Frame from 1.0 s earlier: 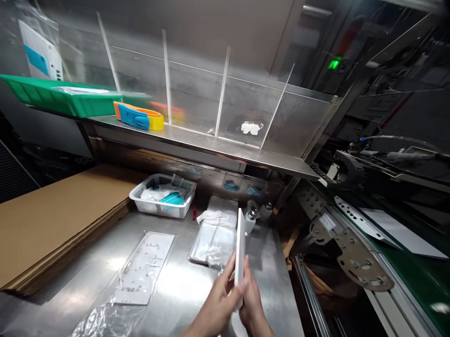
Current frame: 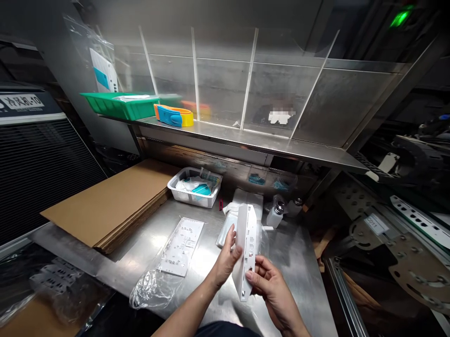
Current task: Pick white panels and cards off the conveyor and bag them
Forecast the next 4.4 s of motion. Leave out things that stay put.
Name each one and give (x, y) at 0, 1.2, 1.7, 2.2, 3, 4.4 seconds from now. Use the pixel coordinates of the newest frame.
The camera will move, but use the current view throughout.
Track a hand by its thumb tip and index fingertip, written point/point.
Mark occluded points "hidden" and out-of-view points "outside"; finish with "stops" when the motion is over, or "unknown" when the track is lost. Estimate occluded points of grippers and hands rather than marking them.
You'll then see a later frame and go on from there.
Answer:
white plastic panel: (245, 251) (243, 257) (244, 239) (228, 228) (215, 222) (200, 267)
left hand: (238, 244)/(233, 225) (250, 256)/(236, 226) (244, 265)/(235, 221) (220, 212)/(231, 217) (202, 217)/(221, 206) (194, 257)/(214, 255)
right hand: (249, 271)/(246, 259) (252, 259)/(251, 250) (247, 262)/(246, 260) (266, 247)/(277, 223) (224, 264)/(217, 257) (247, 261)/(249, 268)

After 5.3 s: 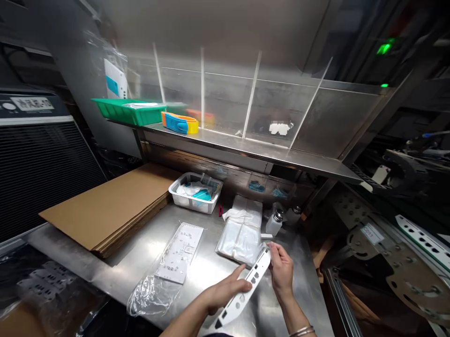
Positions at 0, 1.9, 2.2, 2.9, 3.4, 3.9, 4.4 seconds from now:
white plastic panel: (243, 289) (284, 276) stops
white plastic panel: (425, 242) outside (406, 232) (250, 252) (249, 255) (245, 254) (247, 265)
clear plastic bag: (259, 267) (287, 295) stops
right hand: (268, 247)/(263, 247) outside outside (270, 242)/(274, 257) (266, 230)/(267, 238) (285, 236)/(286, 244) (269, 235)/(263, 229)

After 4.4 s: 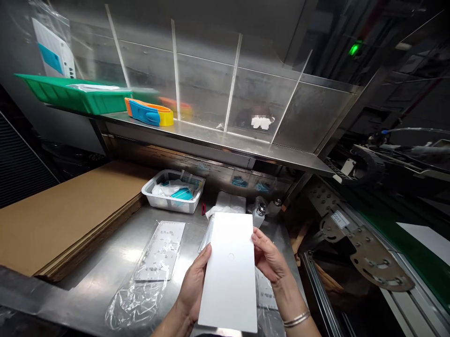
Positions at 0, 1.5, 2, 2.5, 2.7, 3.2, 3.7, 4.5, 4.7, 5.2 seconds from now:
white plastic panel: (230, 271) (249, 260) (228, 248) (223, 253) (225, 261) (207, 255) (223, 266) (228, 284) (227, 289) (190, 299)
left hand: (216, 245)/(229, 240) outside/(243, 249) (211, 245)/(216, 239) unknown

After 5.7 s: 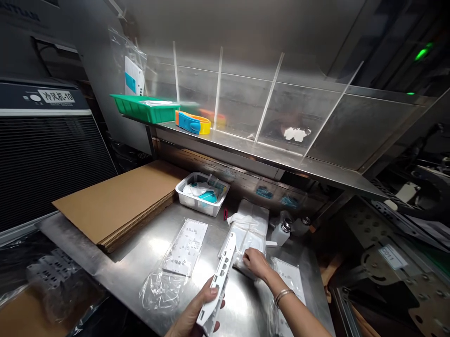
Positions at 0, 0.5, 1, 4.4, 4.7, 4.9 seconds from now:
white plastic panel: (219, 281) (212, 281) hidden (188, 239) stops
white plastic panel: hidden hidden hidden (297, 269) (272, 263) (267, 260)
clear plastic bag: (243, 259) (242, 257) (246, 256) (175, 259) stops
right hand: (244, 260)/(246, 261) (247, 261)/(247, 263) (246, 248)/(247, 251) unknown

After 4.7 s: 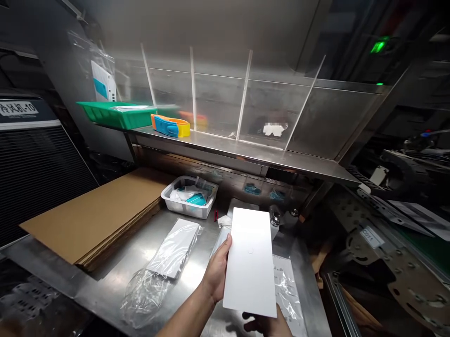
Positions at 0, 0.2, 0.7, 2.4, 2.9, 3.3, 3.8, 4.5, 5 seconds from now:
white plastic panel: (251, 260) (249, 258) (243, 254) (220, 253) (228, 257) (224, 259) (222, 267) (222, 277) (214, 278)
white wiping cloth: (225, 221) (225, 221) (225, 221) (289, 242) (280, 238) (242, 245) (230, 259) (223, 276) (231, 246)
left hand: (233, 236)/(252, 239) (231, 235)/(253, 242) (226, 235)/(244, 239) (210, 235)/(224, 237) (216, 234)/(227, 236) (210, 235)/(220, 237) (211, 240)/(221, 239) (208, 243)/(220, 239) (200, 245)/(214, 241)
right hand: (251, 308)/(250, 298) (258, 308)/(254, 295) (274, 284)/(272, 266) (285, 217)/(285, 220) (277, 225)/(273, 222) (252, 249)/(239, 237) (240, 269)/(225, 260) (240, 276)/(223, 270) (250, 245)/(238, 240)

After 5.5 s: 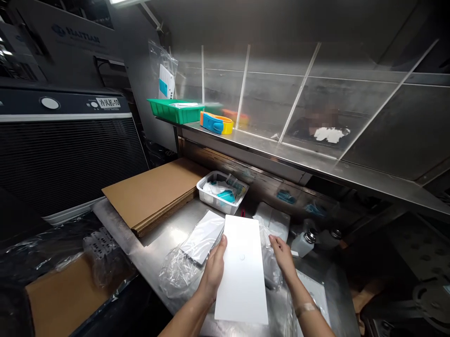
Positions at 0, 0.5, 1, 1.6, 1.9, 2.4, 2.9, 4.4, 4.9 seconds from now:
white plastic panel: (267, 281) (281, 283) (259, 255) (254, 266) (254, 270) (255, 272) (256, 276) (237, 241) (234, 236)
white wiping cloth: (268, 242) (279, 246) stops
right hand: (269, 237)/(265, 239) (286, 273)/(266, 267) (275, 269)/(270, 262) (258, 286)/(258, 280) (258, 288)/(257, 279) (252, 304)/(253, 276) (251, 310)/(252, 276) (273, 292)/(266, 291) (254, 289)/(252, 304)

